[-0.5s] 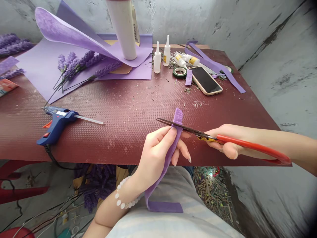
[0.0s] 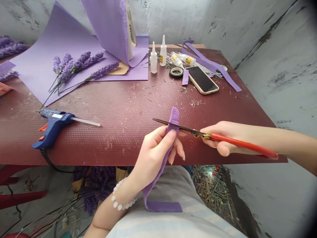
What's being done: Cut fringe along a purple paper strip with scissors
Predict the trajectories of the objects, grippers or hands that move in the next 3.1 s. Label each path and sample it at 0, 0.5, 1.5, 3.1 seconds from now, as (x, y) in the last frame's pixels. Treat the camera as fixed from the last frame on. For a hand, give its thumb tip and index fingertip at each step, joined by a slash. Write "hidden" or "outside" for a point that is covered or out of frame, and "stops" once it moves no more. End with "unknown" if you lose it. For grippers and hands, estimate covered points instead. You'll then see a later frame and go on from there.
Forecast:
left hand: (178, 128)/(187, 136) (174, 126)/(173, 140) (177, 129)/(180, 146) (177, 127)/(183, 143)
right hand: (208, 157)/(216, 149) (213, 169)/(205, 142) (200, 165)/(205, 140) (212, 169)/(216, 151)

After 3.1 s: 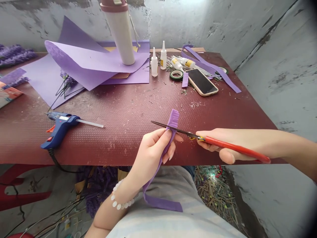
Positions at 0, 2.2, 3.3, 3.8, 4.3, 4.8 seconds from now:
left hand: (176, 128)/(182, 143) (173, 129)/(180, 140) (171, 128)/(167, 146) (171, 129)/(169, 147) stops
right hand: (211, 168)/(215, 151) (214, 171)/(211, 148) (196, 161)/(201, 144) (196, 158)/(208, 143) (196, 160)/(205, 147) (202, 156)/(210, 148)

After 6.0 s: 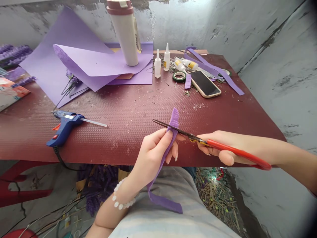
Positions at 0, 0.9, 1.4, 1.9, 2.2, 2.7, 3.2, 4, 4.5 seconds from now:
red and yellow handled scissors: hidden (205, 140) (207, 128) (209, 115) (205, 97) (207, 98) (210, 126) (204, 133) (204, 134)
fringed purple paper strip: (162, 162) (161, 162) (156, 159) (172, 135) (183, 135) (183, 135) (156, 154) (161, 156) (161, 156)
left hand: (175, 129)/(186, 142) (173, 128)/(183, 140) (164, 124)/(171, 128) (175, 129)/(180, 138) (187, 135)/(188, 147) (187, 136)/(185, 150) (163, 119)/(166, 124) (173, 126)/(173, 136) (174, 127)/(172, 138)

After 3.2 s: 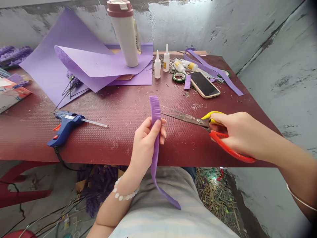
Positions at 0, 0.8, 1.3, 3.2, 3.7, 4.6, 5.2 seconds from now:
red and yellow handled scissors: (209, 126) (203, 133) (203, 134) (204, 135) (205, 135) (208, 140) (207, 141)
fringed purple paper strip: (156, 153) (160, 155) stops
left hand: (163, 119)/(166, 124) (172, 126)/(172, 136) (173, 127)/(171, 138) (174, 127)/(170, 141) (175, 129)/(173, 140) (174, 128)/(184, 139) (172, 126)/(183, 139)
right hand: (209, 133)/(219, 134) (204, 137)/(204, 140) (205, 134)/(200, 137) (207, 137)/(203, 141) (207, 140)/(209, 143) (208, 168)/(214, 152) (206, 161)/(217, 149)

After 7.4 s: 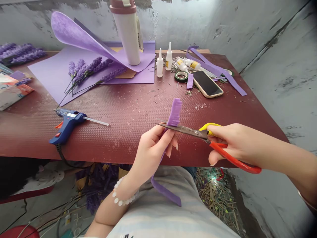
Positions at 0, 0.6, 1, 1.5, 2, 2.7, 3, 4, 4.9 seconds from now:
left hand: (176, 128)/(174, 142) (175, 126)/(185, 138) (176, 129)/(183, 137) (173, 126)/(177, 135) (175, 127)/(178, 138) (177, 129)/(177, 143) (177, 129)/(178, 143) (173, 125)/(170, 140) (175, 128)/(173, 141)
right hand: (206, 155)/(206, 145) (214, 164)/(221, 155) (211, 162)/(219, 155) (207, 171)/(209, 143) (197, 164)/(204, 138) (200, 161)/(210, 144) (204, 156)/(214, 149) (207, 168)/(210, 147) (200, 158)/(206, 143)

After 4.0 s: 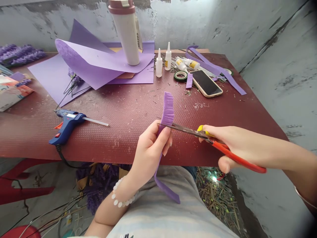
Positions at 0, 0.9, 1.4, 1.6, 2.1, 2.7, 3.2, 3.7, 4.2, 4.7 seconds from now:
red and yellow handled scissors: (209, 138) (203, 135) (204, 137) (205, 137) (209, 139) (210, 140) (203, 134) (202, 135) (204, 136) (205, 138)
fringed purple paper strip: (161, 152) (162, 151) (162, 151) (162, 151) (165, 151) (161, 151) (163, 146) stops
left hand: (172, 125)/(169, 140) (173, 128)/(172, 140) (174, 129)/(171, 144) (175, 129)/(171, 146) (175, 129)/(179, 138) (172, 126)/(174, 137) (174, 128)/(172, 143) stops
right hand: (207, 168)/(209, 146) (200, 158)/(205, 142) (195, 158)/(216, 145) (197, 155)/(214, 144) (204, 154)/(215, 156) (209, 167)/(208, 151) (195, 159)/(204, 140) (193, 157)/(212, 141) (196, 160)/(210, 143) (202, 154)/(214, 147)

